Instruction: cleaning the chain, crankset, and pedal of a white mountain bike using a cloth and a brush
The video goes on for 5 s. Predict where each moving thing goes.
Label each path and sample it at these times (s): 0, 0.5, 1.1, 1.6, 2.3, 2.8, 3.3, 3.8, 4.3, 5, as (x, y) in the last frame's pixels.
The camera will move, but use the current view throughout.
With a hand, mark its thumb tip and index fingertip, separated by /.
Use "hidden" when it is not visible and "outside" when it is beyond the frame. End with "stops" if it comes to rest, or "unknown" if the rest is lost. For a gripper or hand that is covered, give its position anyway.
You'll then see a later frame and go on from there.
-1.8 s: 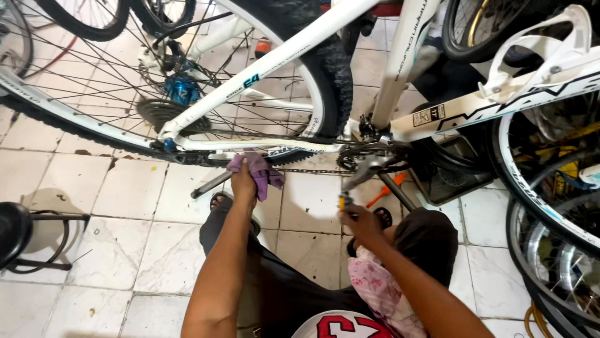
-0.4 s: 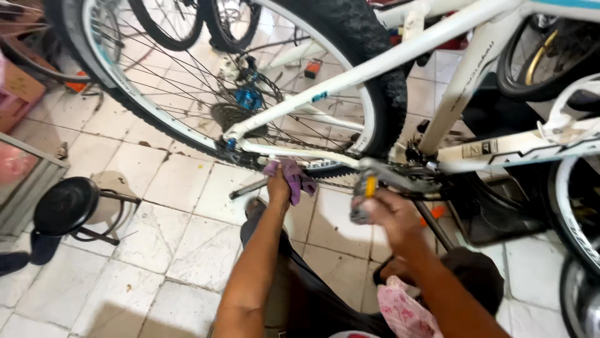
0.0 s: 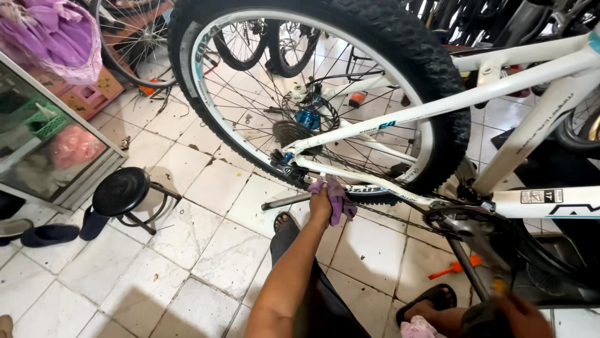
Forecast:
purple cloth: (336, 197) (340, 198) (360, 250) (529, 251) (522, 226) (516, 240) (519, 230) (506, 225) (503, 220) (510, 234)
metal pedal with orange reflector and crank: (497, 282) (390, 227) (446, 269) (469, 274) (440, 264) (432, 267) (428, 269) (466, 279) (481, 288) (507, 302)
left hand: (324, 184)/(327, 184) (327, 184)/(332, 188) (358, 233)/(357, 234) (425, 257)/(426, 248) (448, 267)/(422, 251) (439, 271)/(430, 272) (431, 272)/(427, 270) (480, 292)/(459, 283) (546, 308)/(517, 299) (534, 311)/(526, 304)
right hand: (496, 303)/(494, 294) (387, 231)/(378, 232) (444, 279)/(454, 274) (528, 260)/(544, 252) (524, 222)/(540, 216) (521, 236)/(533, 233) (526, 232)/(530, 216) (491, 221)/(505, 206) (498, 221)/(505, 207) (526, 238)/(530, 223)

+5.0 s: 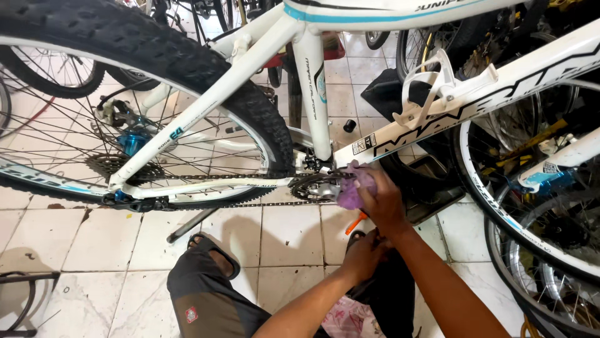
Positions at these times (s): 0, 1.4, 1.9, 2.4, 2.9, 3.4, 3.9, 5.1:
purple cloth: (353, 188) (392, 215) (386, 194) (337, 196) (346, 196) (349, 198) (345, 198) (341, 203)
metal pedal with orange reflector and crank: (380, 240) (395, 237) (353, 200) (266, 212) (247, 224) (255, 232) (263, 234) (331, 237)
left hand: (392, 242)/(389, 237) (398, 239)/(396, 233) (360, 222)/(343, 193) (268, 224)/(260, 207) (248, 233)/(241, 222) (259, 242)/(247, 228) (268, 243)/(256, 229) (337, 246)/(327, 239)
right hand: (364, 186)/(364, 172) (376, 185)/(384, 189) (385, 181)/(381, 173) (333, 178)/(332, 175) (345, 175)/(349, 178) (355, 180)/(358, 177) (349, 178)/(351, 174) (356, 186)/(360, 178)

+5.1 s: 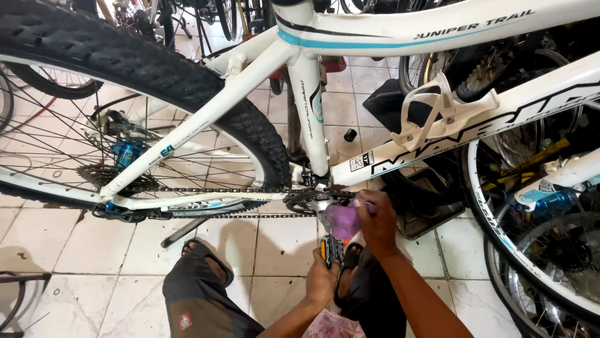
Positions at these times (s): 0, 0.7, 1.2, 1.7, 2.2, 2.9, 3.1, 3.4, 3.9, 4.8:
purple cloth: (343, 220) (337, 218) (350, 223) (354, 227) (393, 237) (353, 220) (348, 223) (346, 221) (360, 232) (369, 208)
metal pedal with orange reflector and crank: (331, 252) (334, 252) (351, 255) (371, 252) (398, 261) (274, 229) (264, 234) (244, 239) (315, 248) (321, 250)
left hand: (336, 261)/(327, 254) (339, 262)/(329, 256) (355, 265)/(346, 259) (377, 267)/(369, 254) (410, 267)/(400, 260) (272, 240)/(270, 226) (259, 243)/(258, 228) (245, 248)/(240, 235) (326, 257)/(308, 239) (302, 268)/(307, 261)
right hand: (358, 203)/(363, 195) (348, 199)/(350, 193) (355, 203)/(356, 198) (367, 206)/(366, 199) (392, 211)/(394, 211) (366, 198)/(364, 194) (359, 199)/(357, 195) (354, 197)/(356, 194) (369, 211)/(368, 208) (339, 196)/(335, 187)

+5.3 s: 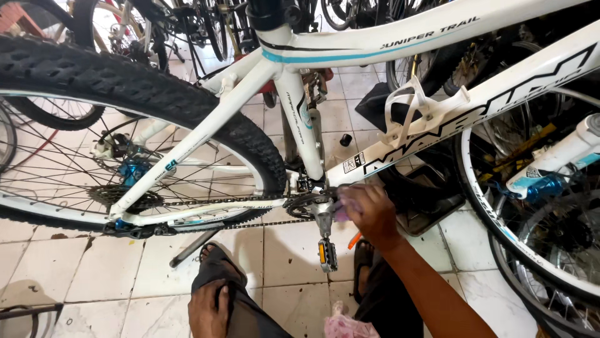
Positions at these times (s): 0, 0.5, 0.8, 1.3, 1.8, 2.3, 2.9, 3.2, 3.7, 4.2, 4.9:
purple cloth: (344, 207) (343, 209) (351, 218) (351, 212) (352, 215) (350, 213) (404, 214) (352, 215) (341, 213) (351, 216) (355, 214)
metal pedal with orange reflector and crank: (327, 255) (327, 255) (327, 255) (322, 252) (372, 252) (382, 252) (384, 220) (287, 231) (255, 240) (300, 257) (336, 251)
left hand: (224, 290)/(224, 282) (219, 294)/(220, 287) (218, 295)/(219, 288) (331, 254)/(314, 241) (384, 260)/(379, 244) (392, 260)/(385, 245) (389, 237)/(378, 210) (292, 249)/(281, 219) (258, 255)/(248, 230) (312, 265)/(298, 247) (348, 262)/(336, 242)
right hand: (345, 199)/(345, 190) (343, 198)/(343, 187) (360, 207)/(360, 203) (354, 202)/(354, 194) (354, 206)/(354, 198) (352, 204)/(352, 195) (404, 206)/(403, 198) (351, 206)/(354, 204) (340, 200)/(339, 194) (356, 204)/(356, 196) (362, 203)/(362, 194)

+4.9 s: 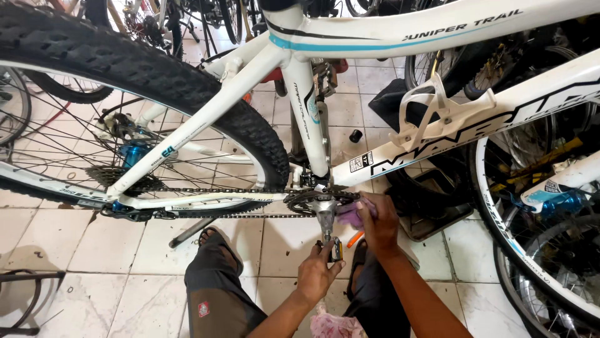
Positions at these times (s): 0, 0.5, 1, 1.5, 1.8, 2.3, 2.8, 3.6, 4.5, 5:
purple cloth: (353, 215) (348, 220) (331, 279) (283, 285) (287, 305) (340, 251) (312, 202) (307, 205) (316, 201) (317, 201)
metal pedal with orange reflector and crank: (332, 250) (350, 250) (336, 253) stops
left hand: (343, 262)/(332, 240) (355, 262)/(346, 241) (312, 273)/(322, 266) (276, 306)/(283, 290) (270, 309)/(276, 295) (277, 276)/(280, 266) (294, 199)/(294, 191) (283, 204)/(284, 202) stops
right hand: (362, 204)/(364, 195) (361, 208)/(361, 201) (345, 270)/(353, 243) (305, 301)/(305, 265) (302, 299)/(297, 303) (343, 245)/(346, 231) (313, 187)/(311, 179) (299, 200)/(302, 193) (320, 193)/(320, 184) (320, 186)/(321, 176)

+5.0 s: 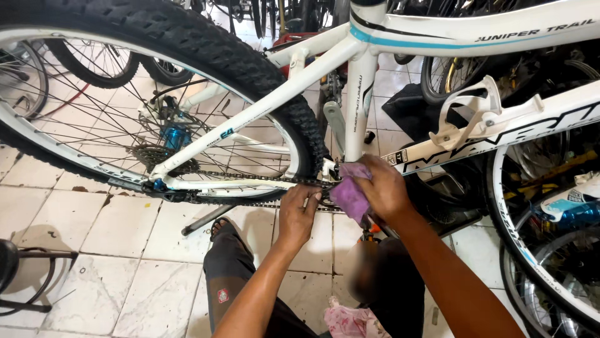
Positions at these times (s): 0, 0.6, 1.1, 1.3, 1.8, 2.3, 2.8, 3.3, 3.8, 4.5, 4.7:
purple cloth: (351, 192) (352, 243) (321, 194) (316, 194) (308, 204) (291, 204) (320, 196) (324, 197) (293, 208) (309, 204) (312, 203)
metal pedal with orange reflector and crank: (367, 237) (366, 241) (366, 245) (362, 246) (362, 246) (361, 248) (364, 249) (366, 249) (363, 250) stops
left hand: (321, 194)/(321, 191) (334, 260)/(334, 240) (329, 195)/(325, 189) (322, 198)/(317, 191) (307, 199)/(309, 185) (292, 212)/(285, 206) (328, 197)/(329, 188) (320, 199)/(316, 199) (298, 210)/(286, 206) (313, 201)/(311, 198) (309, 201)/(309, 192)
right hand: (355, 179)/(356, 169) (351, 252)/(353, 239) (352, 250)/(369, 225) (359, 260)/(364, 231) (360, 256)/(366, 229) (360, 259)/(367, 232) (360, 259)/(367, 233) (364, 260)/(370, 234) (361, 260)/(368, 235) stops

